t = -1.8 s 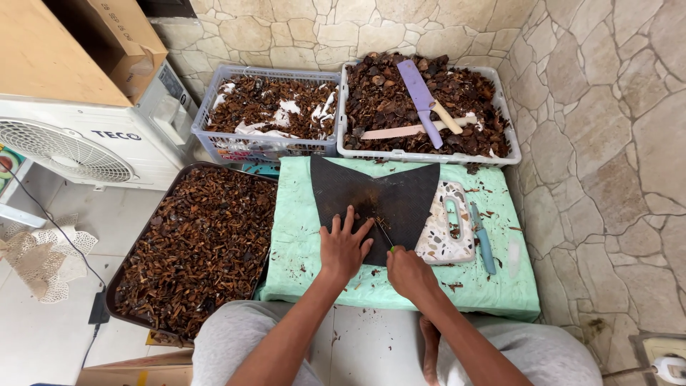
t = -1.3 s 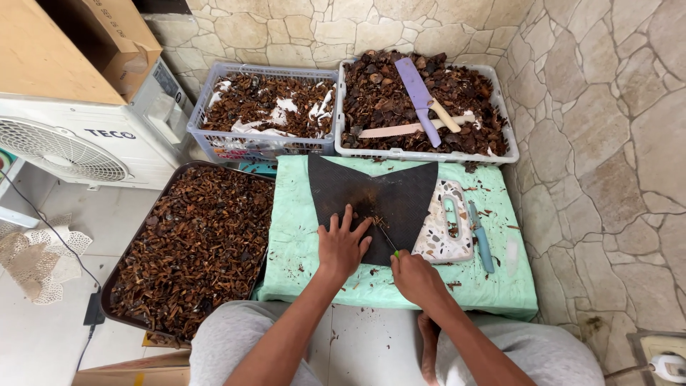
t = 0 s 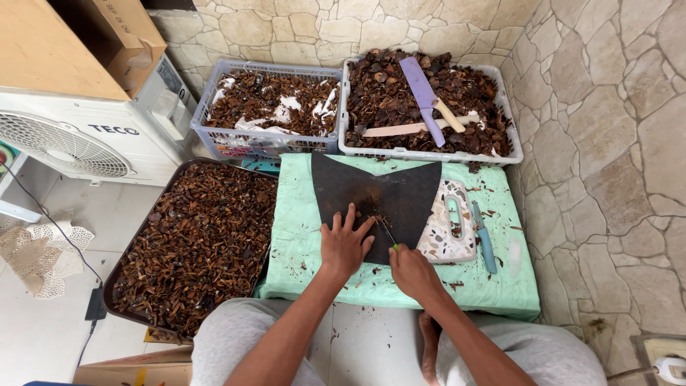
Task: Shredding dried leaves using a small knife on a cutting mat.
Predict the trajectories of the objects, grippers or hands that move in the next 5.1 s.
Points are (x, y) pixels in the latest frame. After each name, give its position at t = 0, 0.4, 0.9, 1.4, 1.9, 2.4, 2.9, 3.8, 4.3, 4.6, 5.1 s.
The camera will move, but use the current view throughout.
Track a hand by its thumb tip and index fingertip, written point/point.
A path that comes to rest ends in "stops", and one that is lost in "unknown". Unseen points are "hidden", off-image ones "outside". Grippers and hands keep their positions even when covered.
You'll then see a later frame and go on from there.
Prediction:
left hand: (371, 235)/(371, 215) (371, 235)/(370, 216) (371, 234)/(370, 215) (371, 234)/(370, 215) (364, 230)/(362, 206) (361, 219)/(359, 212) (368, 223)/(372, 216) (368, 219)/(367, 217) stops

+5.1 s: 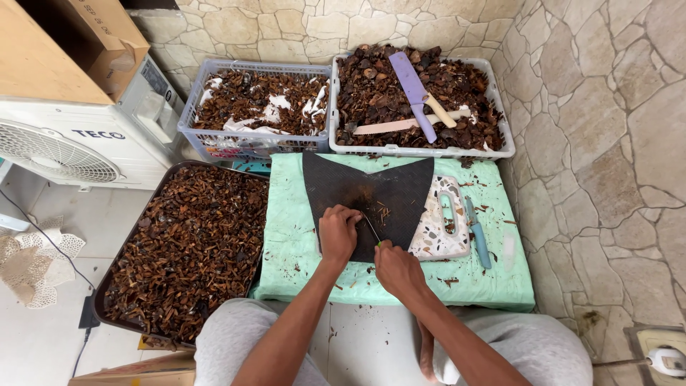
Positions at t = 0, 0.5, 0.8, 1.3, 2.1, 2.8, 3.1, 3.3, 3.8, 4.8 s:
small green-handled knife: (377, 238) (376, 238) (375, 237) (374, 238) (371, 235) (371, 234) (372, 235) (373, 234) (374, 219) (447, 208)
dark brown dried leaf piece: (362, 219) (362, 219) (362, 218) (361, 219) (361, 218) (361, 218) (361, 218) (361, 219) (353, 199) (367, 214)
left hand: (358, 214)/(359, 216) (359, 214)/(358, 217) (360, 214)/(357, 217) (360, 214)/(356, 216) (361, 217)/(358, 217) (360, 218)/(356, 218) (361, 216)/(357, 216) (361, 220)/(357, 214) (352, 201)/(356, 195) (364, 215)/(369, 208)
right hand: (378, 250)/(386, 254) (375, 249)/(383, 255) (375, 249)/(384, 254) (372, 246)/(381, 252) (370, 248)/(378, 252) (369, 247)/(377, 251) (369, 246)/(378, 252) (370, 243)/(377, 251) (382, 223)/(382, 244) (443, 219)/(454, 220)

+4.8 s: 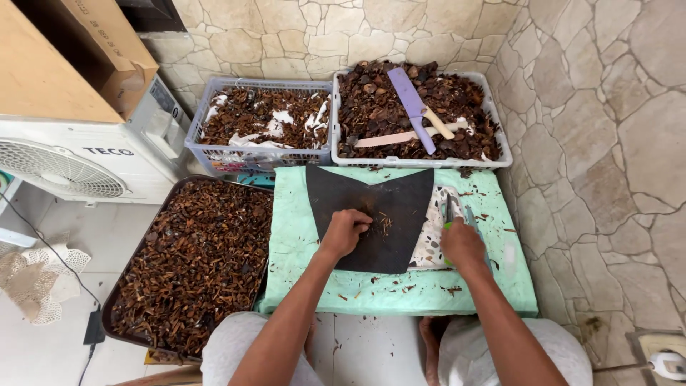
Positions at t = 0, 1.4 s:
small blue knife: (475, 229) (450, 221)

